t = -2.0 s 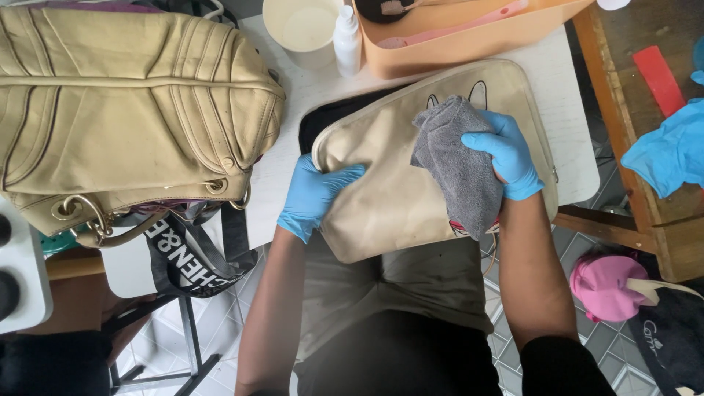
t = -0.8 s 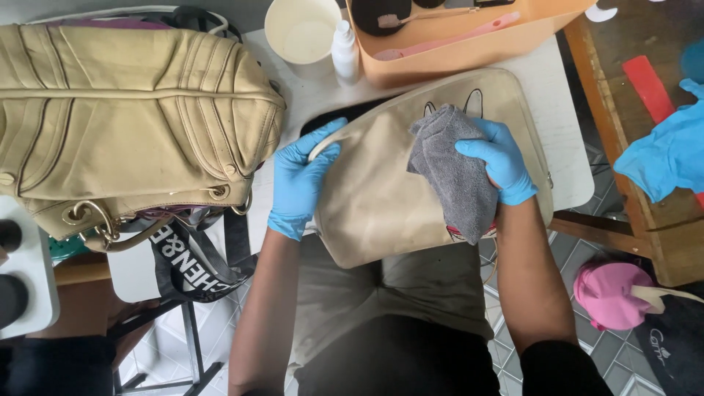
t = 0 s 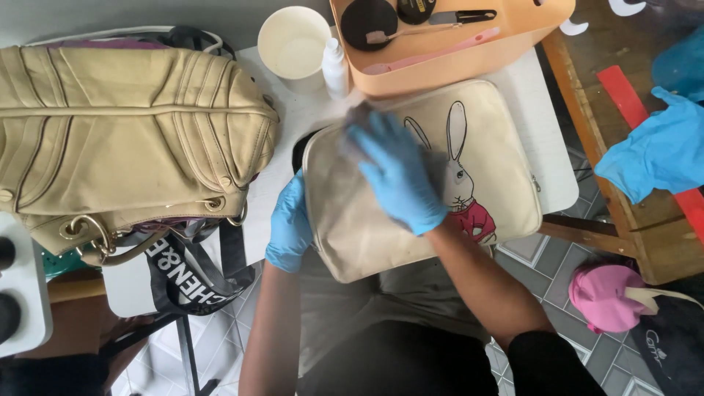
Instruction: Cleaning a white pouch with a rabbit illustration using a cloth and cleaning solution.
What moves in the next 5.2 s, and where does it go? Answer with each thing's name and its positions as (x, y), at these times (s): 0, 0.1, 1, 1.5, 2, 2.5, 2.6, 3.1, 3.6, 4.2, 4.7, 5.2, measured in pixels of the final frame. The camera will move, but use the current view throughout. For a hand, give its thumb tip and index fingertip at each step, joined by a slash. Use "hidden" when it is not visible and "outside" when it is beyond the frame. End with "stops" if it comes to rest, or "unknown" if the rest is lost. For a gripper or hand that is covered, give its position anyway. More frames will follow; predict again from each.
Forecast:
cream pouch with rabbit illustration: (424, 179) (419, 178) (416, 181) stops
gray cloth: (387, 152) (363, 182) (396, 241) (361, 218) (393, 186) (436, 256) (427, 241) (399, 255) (466, 222) (377, 243) (354, 211) (398, 173)
left hand: (303, 176)/(314, 164) (301, 175)/(307, 161) (305, 169)/(306, 157) (302, 165)/(304, 155) (303, 165)/(306, 146) (299, 166)/(300, 150) (297, 167)/(299, 149) (297, 166)/(296, 150) (298, 166)/(298, 153) (299, 162)/(299, 147) (301, 167)/(299, 154) (296, 168)/(299, 150)
right hand: (356, 155)/(351, 123) (324, 197)/(305, 174) (374, 275)/(349, 282) (343, 250)/(306, 240) (368, 209)/(340, 187) (415, 285)/(391, 288) (422, 253)/(398, 246) (377, 281)/(352, 270) (477, 211)/(469, 184) (355, 266)/(334, 259) (314, 212)/(297, 193) (408, 149)/(418, 106)

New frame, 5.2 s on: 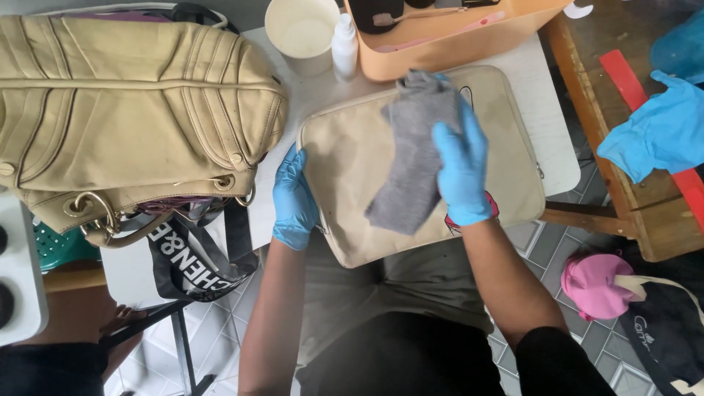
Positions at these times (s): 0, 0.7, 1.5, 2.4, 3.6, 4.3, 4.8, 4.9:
cream pouch with rabbit illustration: (420, 165) (416, 167) (417, 169) (407, 170) (393, 173) (389, 178) stops
gray cloth: (414, 152) (448, 172) (492, 272) (562, 119) (523, 118) stops
clear toothbrush with pale pink head: (417, 14) (417, 14) (417, 14) (417, 14) (417, 14) (411, 21) outside outside
left hand: (304, 151)/(307, 134) (305, 156)/(305, 139) (306, 154)/(305, 139) (395, 206)/(365, 152) (367, 180)/(344, 126) stops
right hand: (421, 129)/(432, 85) (447, 171)/(423, 143) (457, 240)/(422, 229) (501, 160)/(503, 114) (414, 169)/(405, 136) (433, 17)/(429, 30) outside outside

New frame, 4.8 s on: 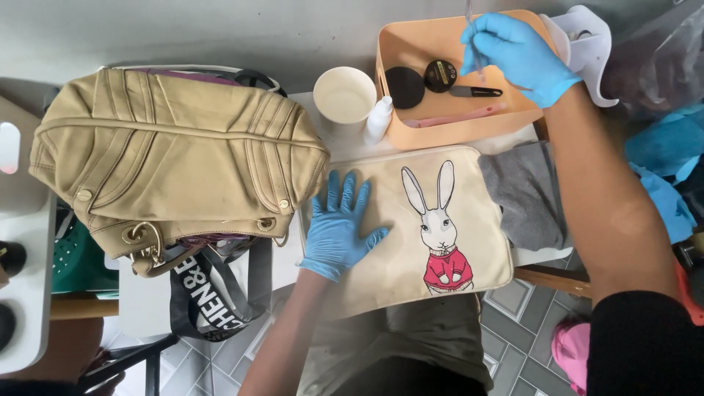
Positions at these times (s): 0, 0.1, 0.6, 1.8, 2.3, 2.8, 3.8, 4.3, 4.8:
clear toothbrush with pale pink head: (473, 44) (488, 33) (474, 132) (358, 80) (369, 57) (376, 67) (394, 79) (499, 82) (493, 261)
left hand: (388, 229)/(368, 178) (387, 229)/(367, 178) (389, 230)/(369, 182) (388, 228)/(366, 178) (388, 228)/(366, 178) (388, 227)/(367, 178) (388, 228)/(367, 178) (385, 227)/(370, 180) (379, 183)/(372, 158)
right hand: (477, 39)/(464, 43) (495, 31)/(475, 36) (489, 150)/(510, 112) (379, 64)/(362, 76) (395, 42)/(389, 62) (409, 60)/(413, 74) (420, 76)/(408, 78) (517, 103)/(487, 105) (498, 275)/(490, 269)

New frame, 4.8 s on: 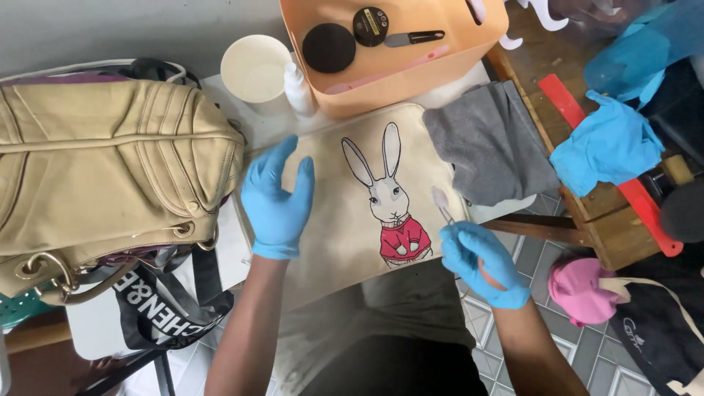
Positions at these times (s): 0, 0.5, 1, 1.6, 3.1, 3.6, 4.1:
clear toothbrush with pale pink head: (452, 223) (436, 237) (415, 251) (357, 286) (492, 228) (510, 221) (506, 224)
small white bottle: (298, 89) (290, 94) (302, 247) (316, 293) (294, 128) (288, 97) (290, 92)
left hand: (308, 162)/(293, 137) (308, 102)/(285, 77) (330, 244)/(296, 230) (312, 293)/(338, 290) (311, 130)/(294, 112) (305, 101)/(275, 75) (301, 101)/(274, 68)
right hand: (460, 236)/(451, 232) (449, 248)/(435, 241) (432, 265)/(420, 259) (391, 314)/(366, 290) (519, 249)/(508, 249) (520, 236)/(502, 234) (526, 231)/(512, 232)

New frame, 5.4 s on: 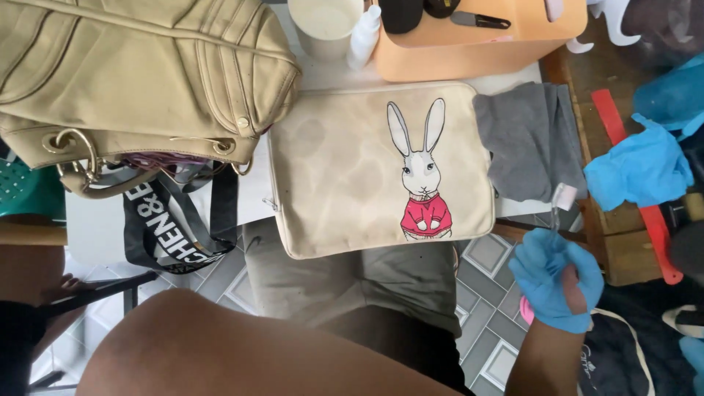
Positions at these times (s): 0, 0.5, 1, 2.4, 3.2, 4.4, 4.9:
cream pouch with rabbit illustration: (382, 168) (382, 168) (382, 168) (382, 168) (366, 174) stops
clear toothbrush with pale pink head: (556, 223) (549, 214) hidden (535, 128) stops
right hand: (573, 246)/(539, 233) (563, 238)/(530, 225) (582, 232)/(574, 211) (538, 146)/(521, 133) stops

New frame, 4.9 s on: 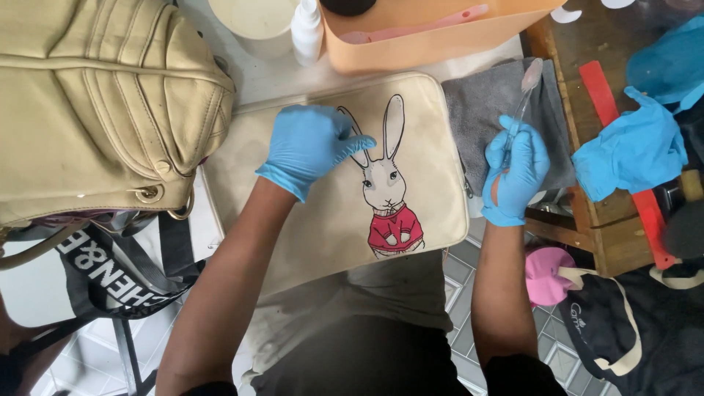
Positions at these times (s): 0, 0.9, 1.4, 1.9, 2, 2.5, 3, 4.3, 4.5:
clear toothbrush with pale pink head: (519, 113) (521, 116) (513, 119) (401, 151) (390, 156) (376, 160) (380, 158) (380, 149) (375, 155)
left hand: (370, 144)/(339, 143) (356, 135)/(338, 141) (352, 126)/(339, 136) (334, 125)/(350, 104) (333, 125)/(350, 104) (339, 126)/(346, 109) stops
right hand: (520, 131)/(502, 118) (520, 132)/(502, 122) (512, 133)/(500, 117) (422, 172)/(409, 154) (415, 179)/(396, 159) (398, 187)/(377, 165) (403, 180)/(382, 158) (397, 179)/(379, 157) (396, 178)/(378, 159)

